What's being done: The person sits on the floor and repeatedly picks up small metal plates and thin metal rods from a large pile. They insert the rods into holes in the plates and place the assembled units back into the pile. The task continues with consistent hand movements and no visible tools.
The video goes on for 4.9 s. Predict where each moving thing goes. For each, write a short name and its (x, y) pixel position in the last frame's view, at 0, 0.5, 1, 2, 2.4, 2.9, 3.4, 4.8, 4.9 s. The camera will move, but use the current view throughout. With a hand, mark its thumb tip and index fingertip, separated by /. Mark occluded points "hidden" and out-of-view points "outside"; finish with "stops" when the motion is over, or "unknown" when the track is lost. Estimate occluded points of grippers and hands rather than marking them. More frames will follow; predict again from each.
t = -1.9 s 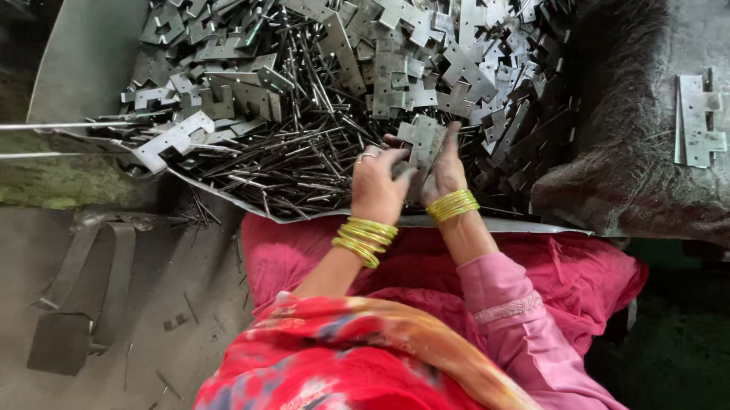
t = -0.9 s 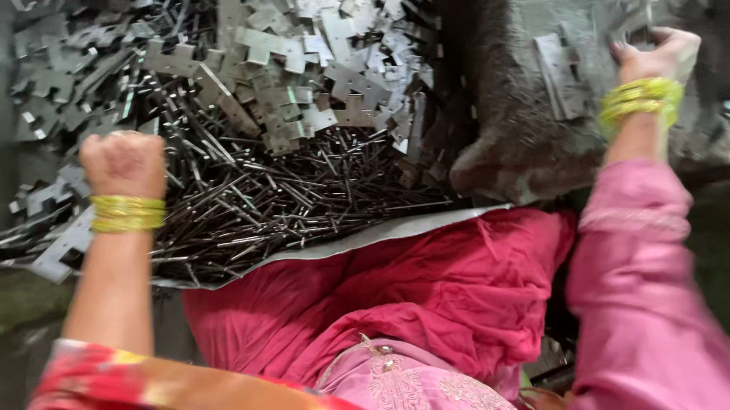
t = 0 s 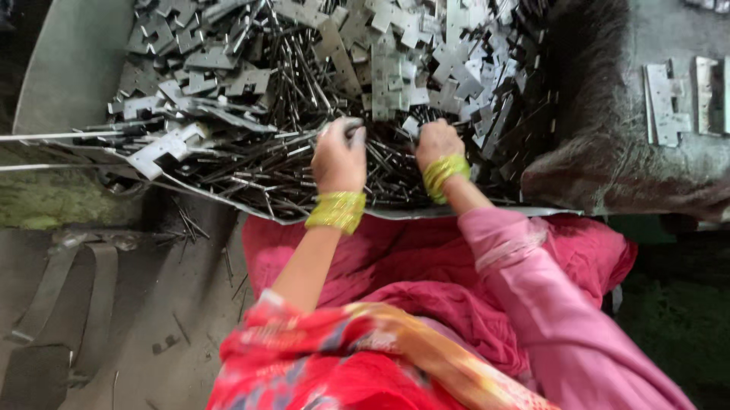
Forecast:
steel hinge plate: (412, 128) (591, 105) (401, 165) outside (713, 35) stops
steel hinge plate: hidden hidden hidden hidden (433, 79) (381, 153) (435, 138) (409, 143) (498, 90)
left hand: (364, 131)/(358, 124) (398, 67)/(396, 70) (384, 163)/(372, 155) (236, 98)/(235, 108) (352, 78)/(340, 53) (382, 155)/(363, 139) (392, 88)/(385, 78) (336, 128)/(339, 116) (275, 115)/(279, 110)
right hand: (425, 133)/(425, 135) (554, 99)/(535, 107) (412, 137)/(393, 137) (690, 53)/outside (510, 117)/(506, 123) (406, 167)/(406, 142) (437, 162)/(446, 148) (415, 163)/(415, 150) (491, 125)/(491, 120)

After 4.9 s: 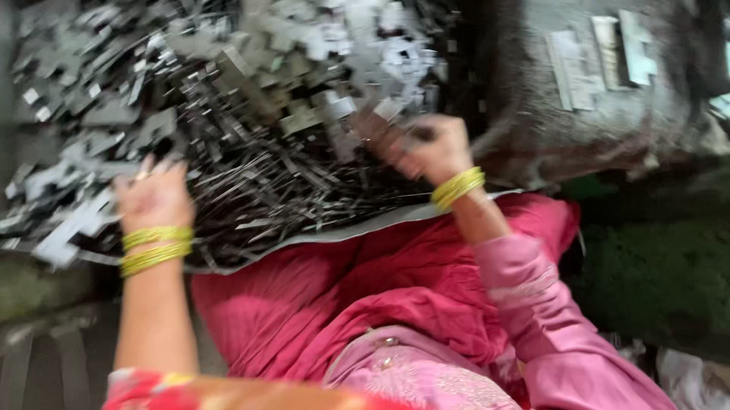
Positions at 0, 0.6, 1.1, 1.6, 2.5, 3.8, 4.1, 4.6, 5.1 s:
steel hinge plate: (382, 134) (576, 124) stops
steel hinge plate: hidden (304, 157) (295, 151) (432, 197) (305, 219) (553, 43) (553, 43) (553, 43) hidden
shiny hinge plate: hidden hidden hidden hidden hidden (314, 141) (299, 147) (393, 132) (305, 145)
notched metal plate with holes: hidden hidden hidden hidden hidden hidden hidden (266, 67) (231, 167)
left hand: (183, 172)/(188, 165) (279, 136)/(280, 130) (211, 182)/(218, 177) (339, 109)/(335, 108) (313, 230)/(300, 218) (259, 172)/(255, 164) (234, 185)/(233, 176) (296, 114)/(294, 112) (214, 170)/(201, 164)
right hand: (409, 145)/(408, 140) (403, 145)/(435, 91) (319, 162)/(320, 158) (428, 175)/(420, 171) (304, 186)/(303, 174) (310, 167)/(307, 155) (309, 163)/(311, 153) (369, 154)/(371, 150) (314, 163)/(320, 151)

